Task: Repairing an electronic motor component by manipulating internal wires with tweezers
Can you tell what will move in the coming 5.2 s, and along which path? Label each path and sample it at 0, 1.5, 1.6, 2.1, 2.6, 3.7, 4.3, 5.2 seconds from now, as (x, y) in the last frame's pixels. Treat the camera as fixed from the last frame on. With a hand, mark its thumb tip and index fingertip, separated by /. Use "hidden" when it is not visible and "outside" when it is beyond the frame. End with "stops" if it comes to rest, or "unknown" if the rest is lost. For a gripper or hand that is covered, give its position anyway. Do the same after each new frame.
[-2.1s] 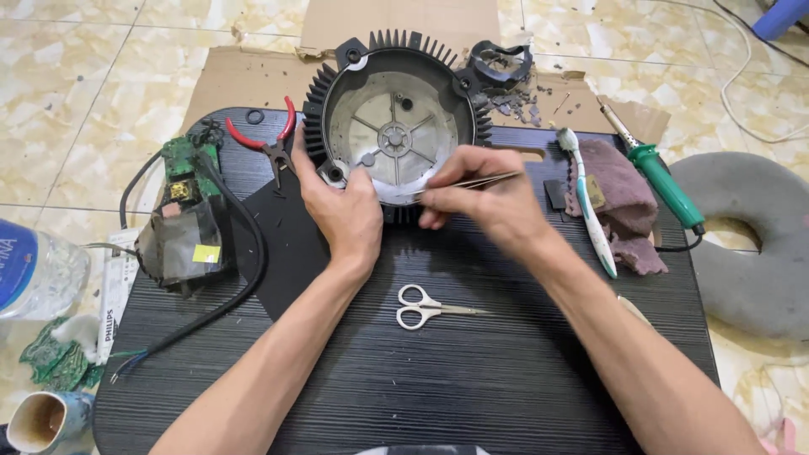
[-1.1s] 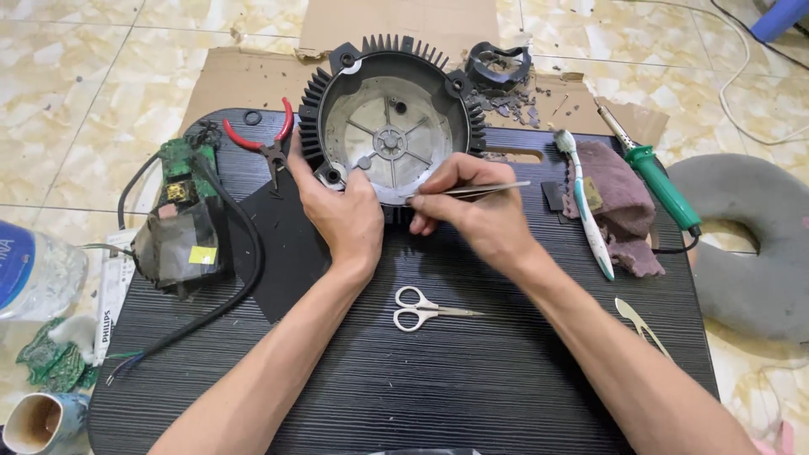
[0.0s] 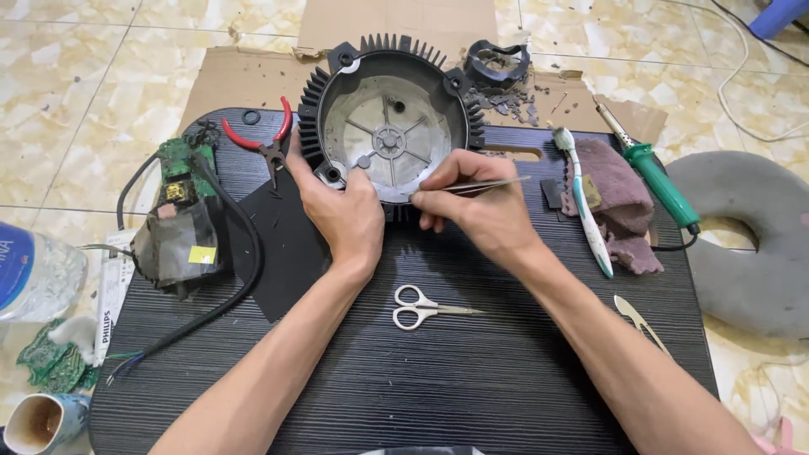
metal tweezers: (474, 186) (485, 180) (492, 176) (505, 167) (504, 169) (454, 192) (504, 191) (472, 197)
right hand: (416, 199)/(421, 192) (440, 191)/(460, 185) (446, 188)/(468, 183) (464, 177)/(485, 176) (455, 182)/(474, 178) (404, 198)/(421, 193) (452, 189)/(474, 188) (424, 202)/(445, 198)

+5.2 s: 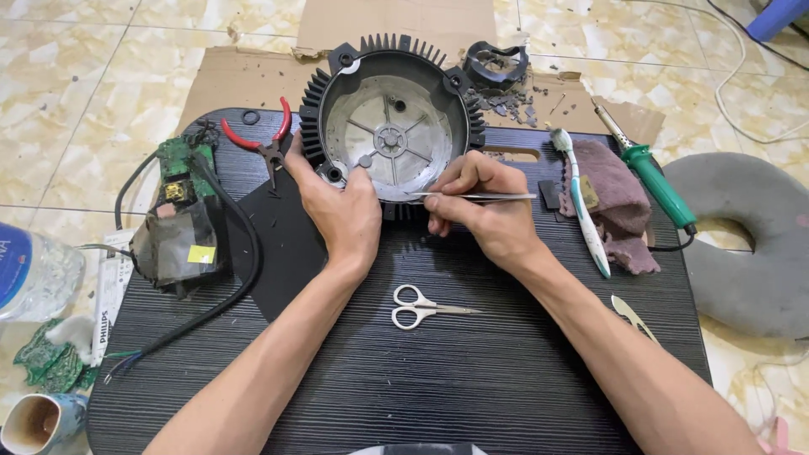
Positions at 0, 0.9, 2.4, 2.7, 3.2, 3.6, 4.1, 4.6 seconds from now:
round black finned metal housing: (392, 128) (393, 127) (385, 126) (387, 123) (382, 121) (388, 122) (394, 122) (409, 119)
metal tweezers: (473, 196) (506, 181) (445, 211) (429, 208) (463, 210) (469, 196) (486, 192) (465, 186)
left hand: (352, 180)/(298, 129) (356, 177)/(300, 127) (334, 163)/(285, 121) (333, 168)/(287, 124) (333, 169)/(286, 123) (339, 170)/(295, 120) (343, 168)/(305, 118) (352, 159)/(314, 105)
right hand: (426, 200)/(446, 197) (460, 185)/(484, 184) (403, 205)/(416, 201) (384, 201)/(395, 200) (416, 202)/(433, 201) (424, 195)/(439, 192) (437, 199)/(451, 194) (424, 200)/(437, 194)

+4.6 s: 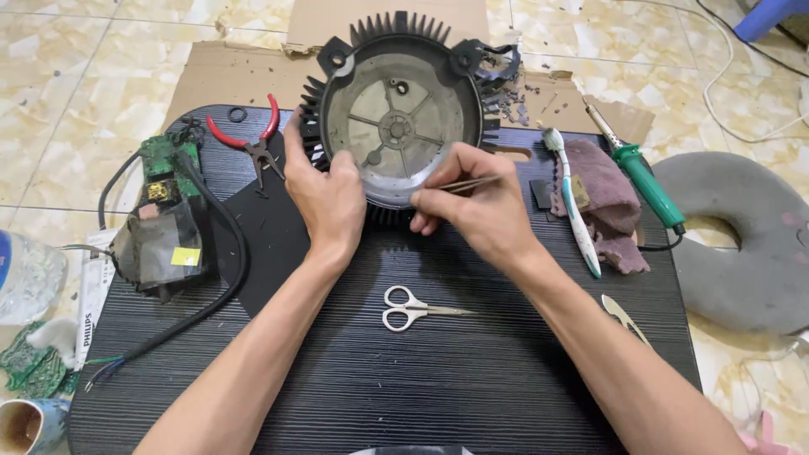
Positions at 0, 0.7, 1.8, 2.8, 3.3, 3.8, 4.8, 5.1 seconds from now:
metal tweezers: (455, 187) (506, 166) (494, 176) (503, 181) (505, 178) (474, 191) (461, 201) (446, 215)
left hand: (339, 158)/(299, 102) (334, 157)/(299, 104) (363, 162)/(307, 93) (350, 171)/(304, 96) stops
right hand: (413, 201)/(426, 195) (466, 178)/(481, 170) (451, 188)/(466, 180) (452, 195)/(465, 191) (458, 192)/(467, 190) (432, 199)/(445, 195) (409, 205)/(422, 197) (398, 209)/(409, 207)

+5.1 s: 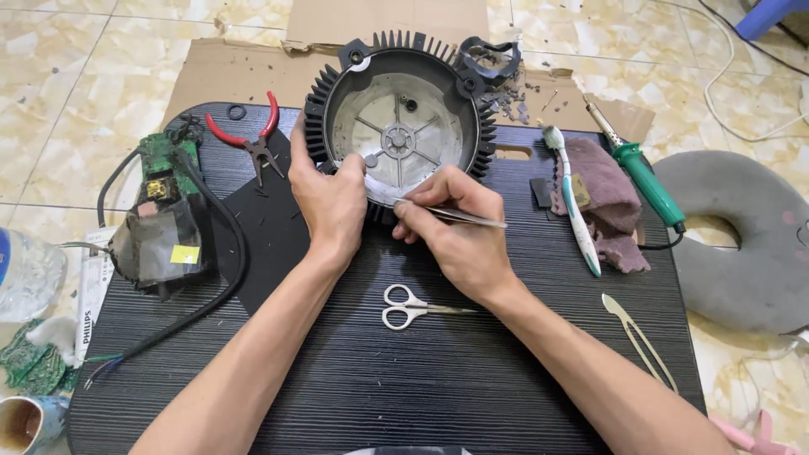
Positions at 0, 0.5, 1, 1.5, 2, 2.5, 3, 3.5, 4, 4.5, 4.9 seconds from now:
metal tweezers: (449, 214) (499, 202) (467, 197) (491, 192) (505, 182) (467, 199) (437, 210) (448, 215) (460, 211) (468, 214) (445, 221)
left hand: (355, 165)/(310, 105) (354, 165)/(306, 102) (355, 159)/(310, 100) (355, 162)/(311, 100) (357, 163)/(316, 103) (342, 140)/(306, 110) (347, 166)/(331, 126) (346, 158)/(303, 126) (338, 169)/(308, 123) (336, 169)/(308, 121) (337, 173)/(309, 129)
right hand: (401, 208)/(412, 205) (450, 198)/(470, 197) (413, 202)/(425, 195) (434, 203)/(450, 194) (448, 198)/(461, 186) (418, 210)/(426, 201) (388, 207)/(398, 204) (398, 212)/(408, 208) (413, 212)/(427, 209) (418, 208)/(431, 207) (397, 211)/(406, 210)

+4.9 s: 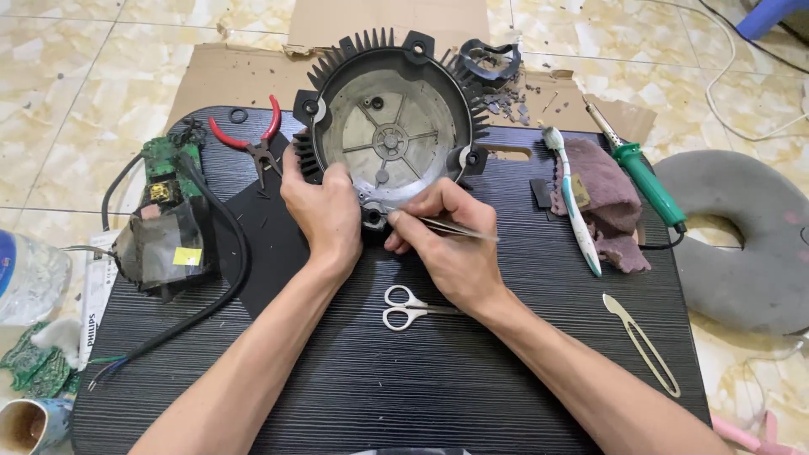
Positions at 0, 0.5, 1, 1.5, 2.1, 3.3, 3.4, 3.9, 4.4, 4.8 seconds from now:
round black finned metal housing: (389, 128) (387, 127) (389, 126) (391, 129) (391, 128) (366, 111) (354, 97) (447, 158) (418, 144) (420, 143)
metal tweezers: (440, 225) (438, 223) (444, 215) (429, 191) (428, 186) (568, 173) (562, 176) (542, 123) (529, 136) (516, 129)
left hand: (333, 177)/(305, 133) (339, 175)/(300, 136) (340, 175)/(300, 135) (339, 176)/(305, 133) (340, 179)/(303, 137) (324, 159)/(275, 109) (317, 145)/(263, 89) (412, 180)/(441, 168) (350, 194)/(327, 134) (400, 121)/(344, 121)
right hand: (392, 215)/(401, 215) (392, 207)/(405, 211) (396, 205)/(409, 207) (386, 201)/(395, 197) (390, 196)/(400, 191) (567, 130)/(512, 154) (552, 134)/(502, 159) (569, 89)/(520, 109) (494, 129)/(511, 108) (494, 133)/(516, 106)

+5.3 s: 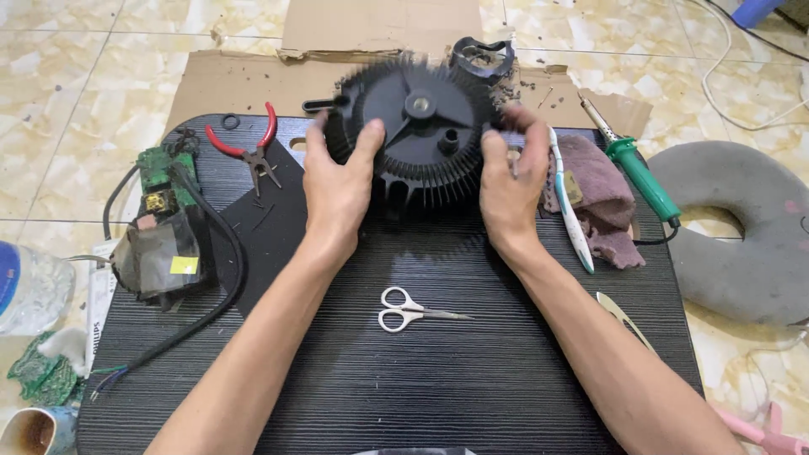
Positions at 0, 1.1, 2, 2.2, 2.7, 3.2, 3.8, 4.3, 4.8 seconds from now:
round black finned metal housing: (415, 133) (406, 87) (408, 155) (409, 153) (395, 145) (392, 145) (392, 144) (394, 143) (407, 153)
metal tweezers: (512, 155) hidden hidden (521, 162) (476, 195) (459, 198) (453, 196) (450, 196) (437, 208)
left hand: (381, 121)/(329, 112) (344, 69)/(306, 34) (363, 122)/(333, 128) (365, 138)/(329, 134) (350, 155)/(327, 133) (350, 153)/(306, 121) (347, 148)/(303, 123) (351, 163)/(345, 149) (364, 171)/(356, 137)
right hand: (489, 135)/(505, 112) (515, 147)/(496, 142) (505, 139)/(497, 154) (507, 140)/(509, 140) (455, 173)/(462, 169) (428, 191)/(440, 176) (430, 189)/(437, 177) (428, 188)/(446, 190) (417, 197)/(432, 200)

